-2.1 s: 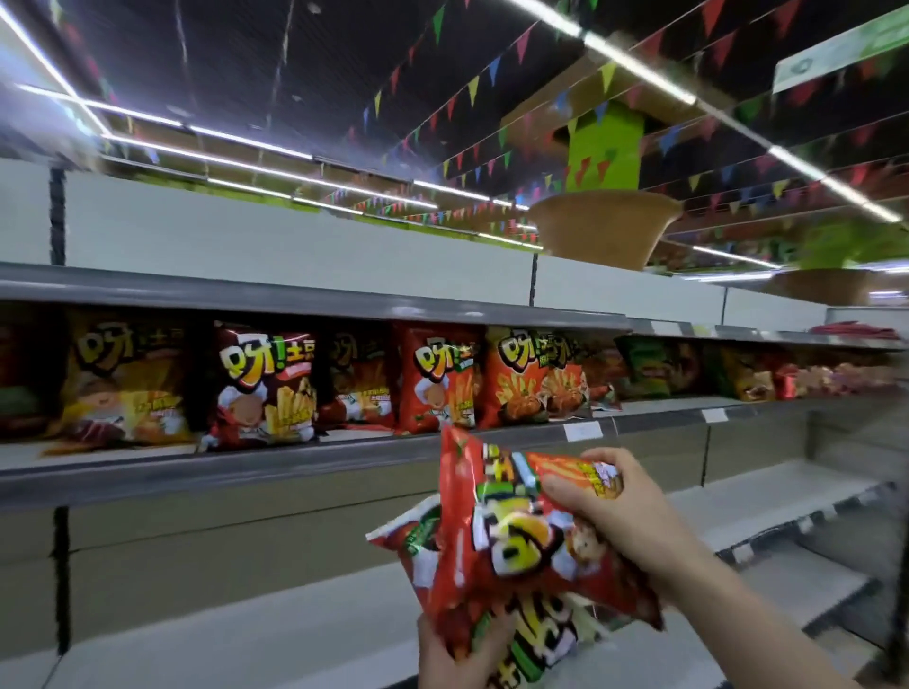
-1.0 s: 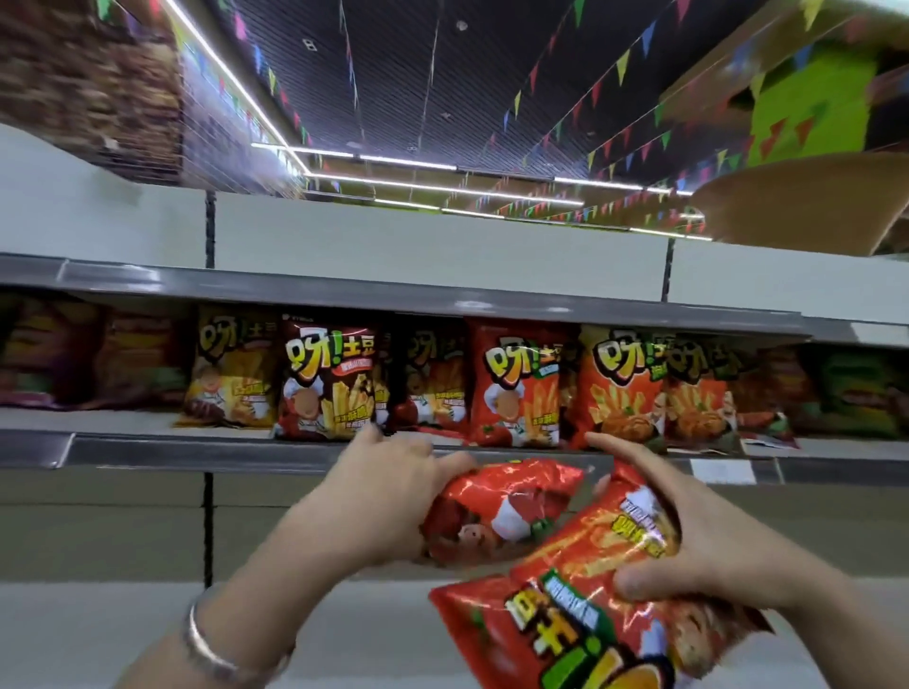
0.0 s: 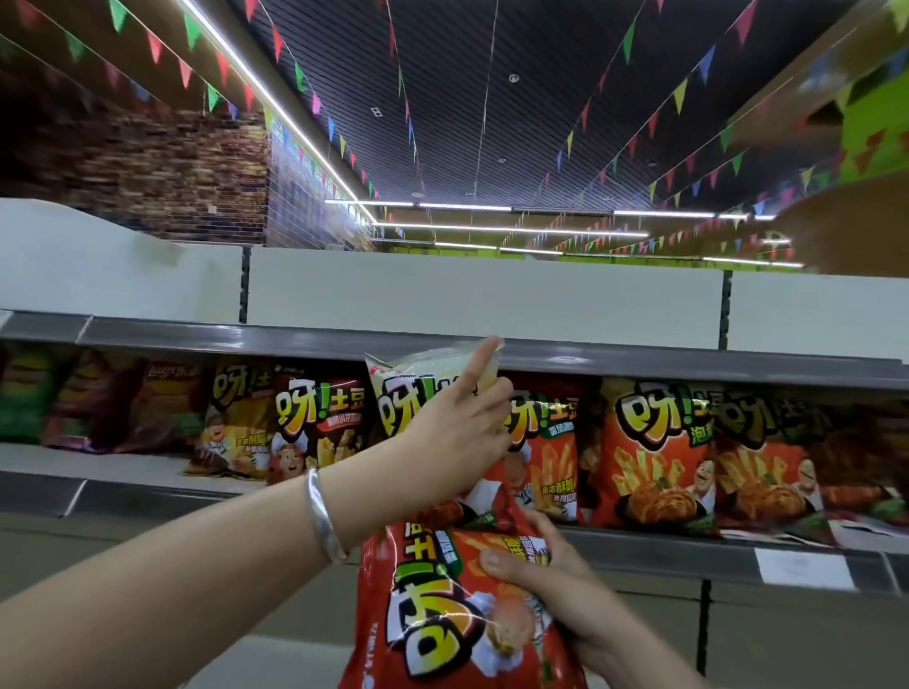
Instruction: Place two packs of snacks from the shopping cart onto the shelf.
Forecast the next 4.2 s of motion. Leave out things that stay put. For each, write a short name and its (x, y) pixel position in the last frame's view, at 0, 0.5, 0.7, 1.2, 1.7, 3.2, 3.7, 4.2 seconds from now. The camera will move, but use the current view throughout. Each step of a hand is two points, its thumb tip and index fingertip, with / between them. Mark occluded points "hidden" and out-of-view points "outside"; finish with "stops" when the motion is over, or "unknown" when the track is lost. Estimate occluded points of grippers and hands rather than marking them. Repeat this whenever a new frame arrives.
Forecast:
orange-red snack bag with cream top: (426, 412) (434, 440) (437, 432) (398, 488) (414, 451) (421, 434) stops
red tomato snack bag: (457, 611) (444, 612) (457, 611) (494, 654) (545, 638) (562, 472) (588, 485) (619, 500)
red tomato snack bag: (547, 452) (547, 452) (547, 452) (547, 452) (547, 452) hidden hidden (511, 396)
left hand: (475, 437)/(478, 428) (446, 438)/(375, 380) (475, 478)/(387, 391) (428, 485)/(356, 394) (438, 441)/(381, 364) (501, 459)/(506, 440) unknown
right hand: (474, 585)/(500, 506) (456, 589)/(485, 511) (461, 578)/(495, 517) (506, 596)/(515, 514) (582, 600)/(556, 492) (593, 433)/(600, 441) unknown

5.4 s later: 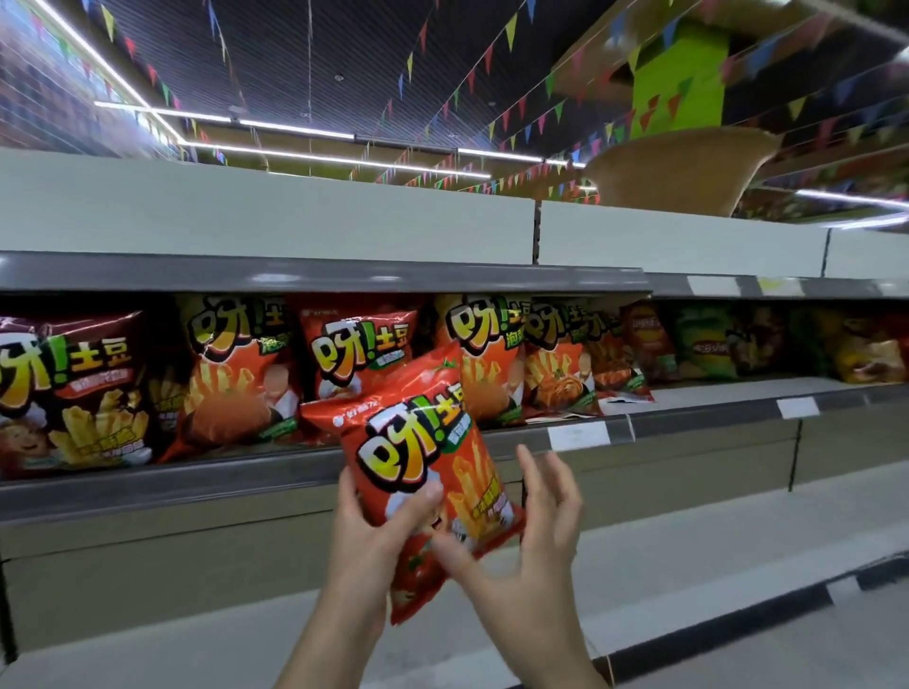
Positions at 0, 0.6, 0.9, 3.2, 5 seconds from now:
red tomato snack bag: (423, 476) (472, 543) (515, 519) hidden hidden
red tomato snack bag: (359, 348) (359, 348) (359, 348) hidden (355, 377)
left hand: (451, 495)/(401, 444) (437, 508)/(457, 506) (451, 481)/(498, 494) unknown
right hand: (428, 555)/(513, 447) (463, 655)/(552, 503) (519, 616)/(584, 480) unknown

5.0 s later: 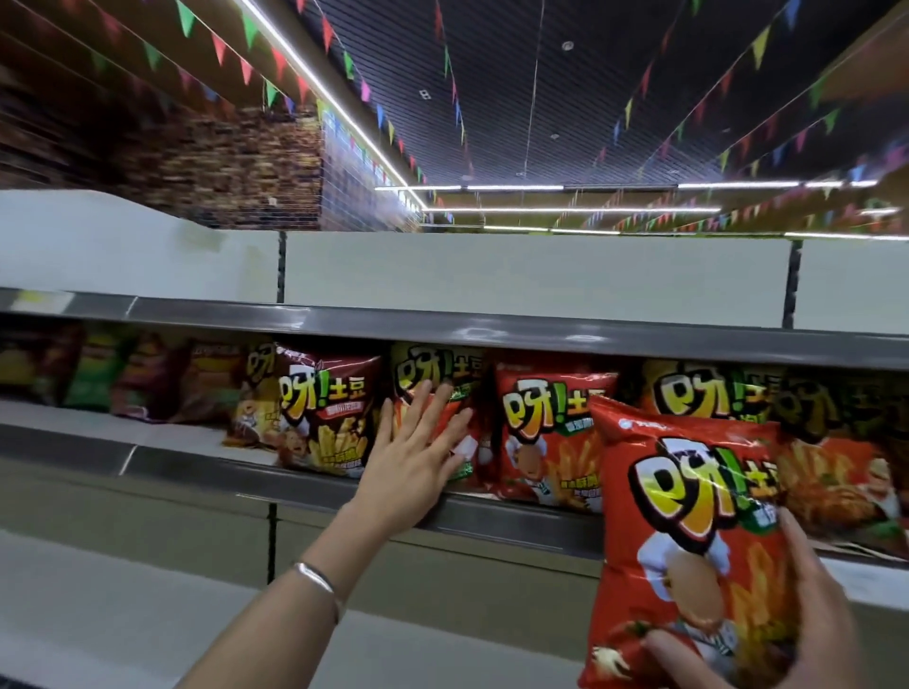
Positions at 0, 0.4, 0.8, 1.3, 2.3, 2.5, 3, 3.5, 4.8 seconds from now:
red tomato snack bag: hidden hidden (643, 482) (853, 489) outside outside outside outside hidden
red tomato snack bag: (554, 433) (554, 433) (539, 421) (553, 426) (569, 431) (569, 431) (569, 431) (569, 431) hidden

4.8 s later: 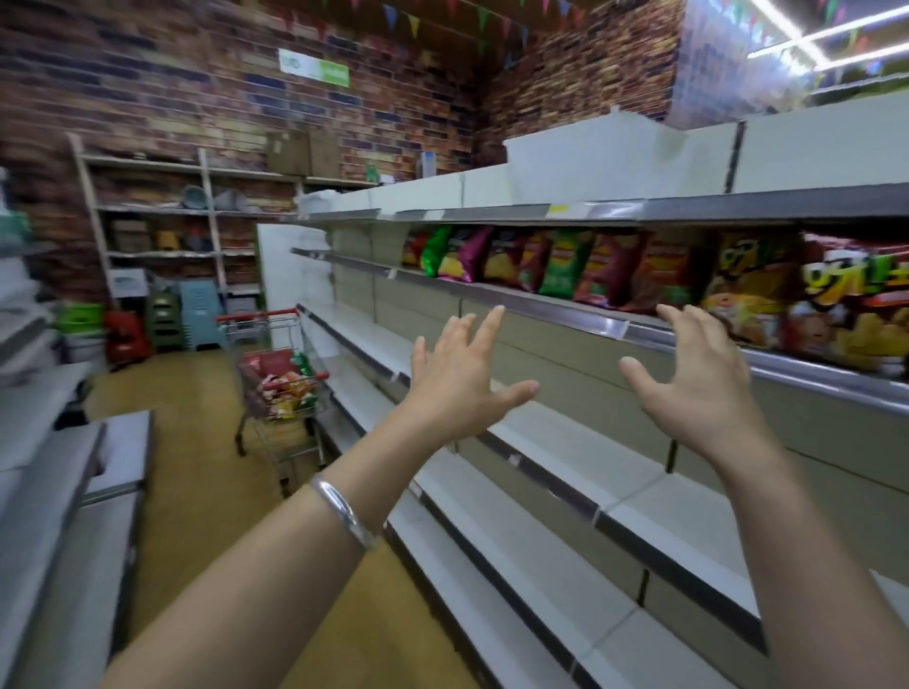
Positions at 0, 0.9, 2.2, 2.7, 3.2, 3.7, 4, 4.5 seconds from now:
yellow snack bag: hidden hidden (283, 414) (283, 414) (283, 414) (284, 413) (285, 418) (279, 386)
orange snack bag: hidden hidden (294, 386) (294, 386) (294, 386) (294, 386) (293, 385) (293, 361)
left hand: (538, 378)/(499, 298) (295, 300)/(261, 264) (249, 294)/(234, 279) (258, 300)/(248, 289) (269, 336)/(261, 336) (282, 403)/(278, 411) (285, 408)/(280, 414) (284, 368)/(278, 386)
right hand: (625, 357)/(660, 306) (344, 289)/(357, 261) (273, 294)/(284, 284) (277, 305)/(286, 296) (281, 341)/(292, 338) (289, 383)/(298, 377) (285, 390)/(300, 377) (288, 351)/(293, 357)

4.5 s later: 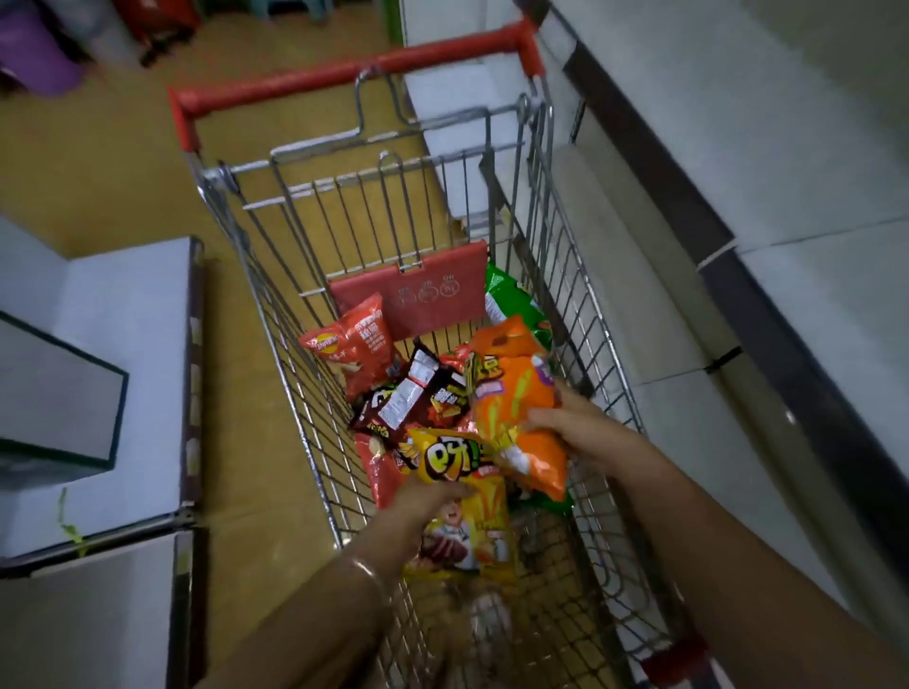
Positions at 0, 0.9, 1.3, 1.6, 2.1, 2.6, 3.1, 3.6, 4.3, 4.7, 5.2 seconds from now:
yellow snack bag: (457, 500) outside hidden hidden hidden hidden hidden hidden hidden hidden hidden

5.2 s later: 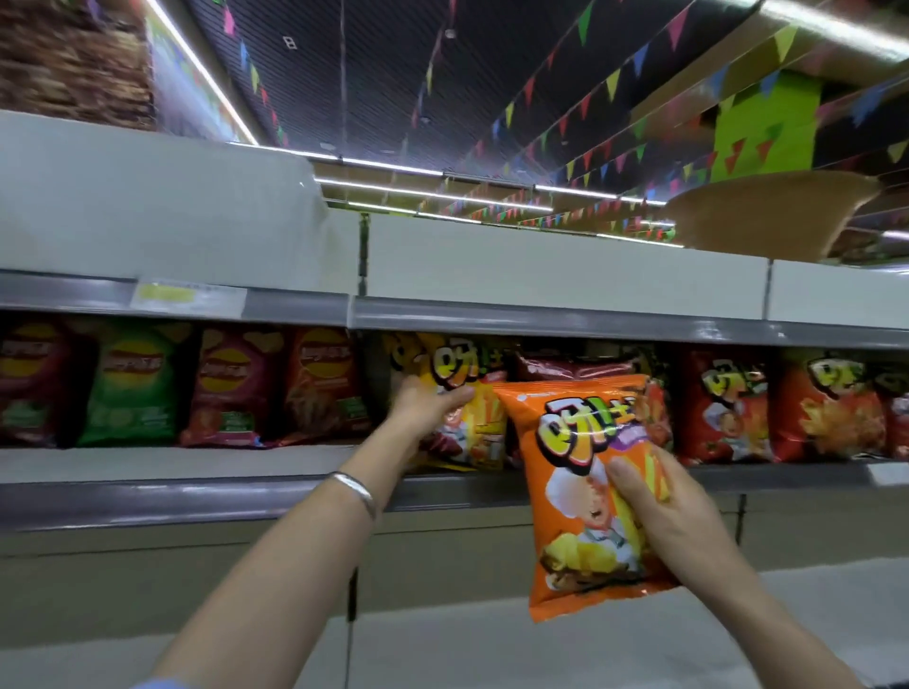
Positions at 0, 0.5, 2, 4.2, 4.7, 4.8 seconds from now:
orange snack bag: (592, 493) (576, 483) (689, 537) hidden (336, 410) (341, 408)
dark maroon snack bag: (568, 367) (568, 367) (570, 398) (561, 408) stops
left hand: (475, 389)/(440, 388) (463, 393)/(386, 380) (585, 428)/(586, 354) unknown
right hand: (619, 465)/(608, 448) (596, 448)/(599, 436) (722, 510)/(704, 495) unknown

